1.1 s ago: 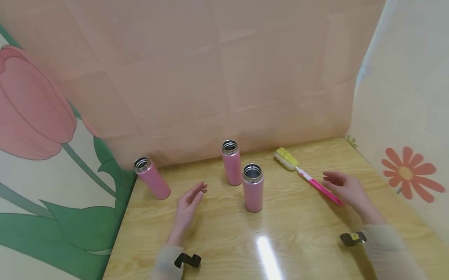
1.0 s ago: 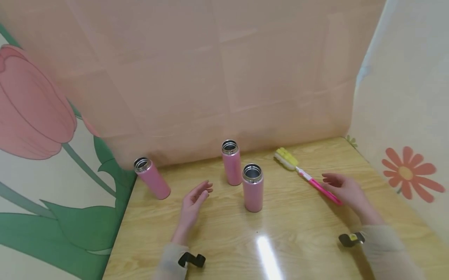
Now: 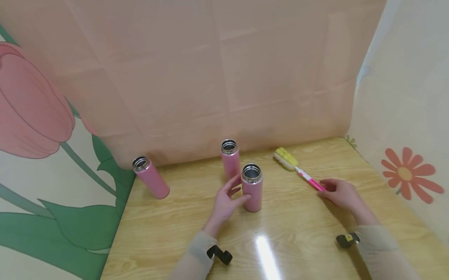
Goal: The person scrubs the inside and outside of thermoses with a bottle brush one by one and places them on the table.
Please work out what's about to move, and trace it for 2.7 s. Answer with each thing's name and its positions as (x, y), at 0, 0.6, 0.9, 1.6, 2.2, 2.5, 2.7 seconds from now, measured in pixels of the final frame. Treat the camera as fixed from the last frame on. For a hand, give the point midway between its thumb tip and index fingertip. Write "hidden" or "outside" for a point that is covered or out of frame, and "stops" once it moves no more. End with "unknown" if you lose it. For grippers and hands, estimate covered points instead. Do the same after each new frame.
bottle brush with yellow sponge head and pink handle: (306, 176) (305, 176) (305, 175) (310, 167) (320, 156) (326, 146) (329, 138)
right hand: (327, 188) (327, 190) (327, 189) (340, 171) (359, 154) (375, 142) (382, 130)

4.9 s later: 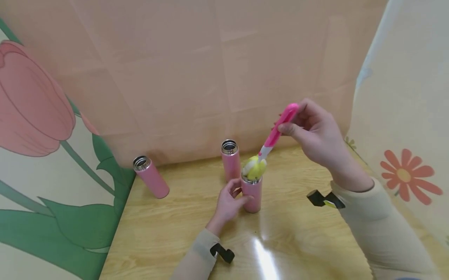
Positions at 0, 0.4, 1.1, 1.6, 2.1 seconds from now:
bottle brush with yellow sponge head and pink handle: (268, 146) (265, 145) (256, 150) (258, 152) (259, 157)
right hand: (291, 124) (284, 124) (268, 132) (272, 133) (272, 140)

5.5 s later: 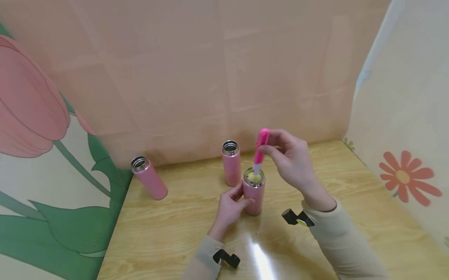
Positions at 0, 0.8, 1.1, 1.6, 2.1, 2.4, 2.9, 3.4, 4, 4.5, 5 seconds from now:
bottle brush with yellow sponge head and pink handle: (257, 163) (259, 157) (259, 155) (260, 155) (260, 157) (261, 159) (259, 162) (252, 177) (254, 180) stops
right hand: (269, 143) (272, 135) (272, 134) (273, 133) (275, 142) (276, 143) (272, 147) (259, 162) (262, 167) (265, 166) (264, 163)

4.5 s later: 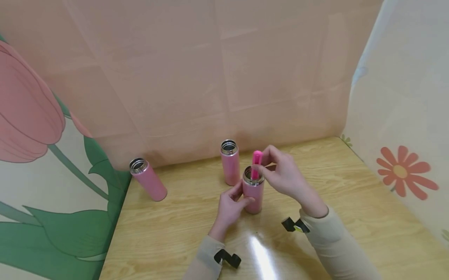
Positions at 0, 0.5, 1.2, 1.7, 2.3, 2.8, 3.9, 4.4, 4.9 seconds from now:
bottle brush with yellow sponge head and pink handle: (255, 178) (256, 176) (254, 173) (257, 165) (256, 160) (259, 156) (266, 155) (265, 157) (253, 182)
right hand: (265, 165) (264, 162) (261, 156) (266, 146) (266, 139) (271, 134) (277, 132) (278, 137) (260, 166)

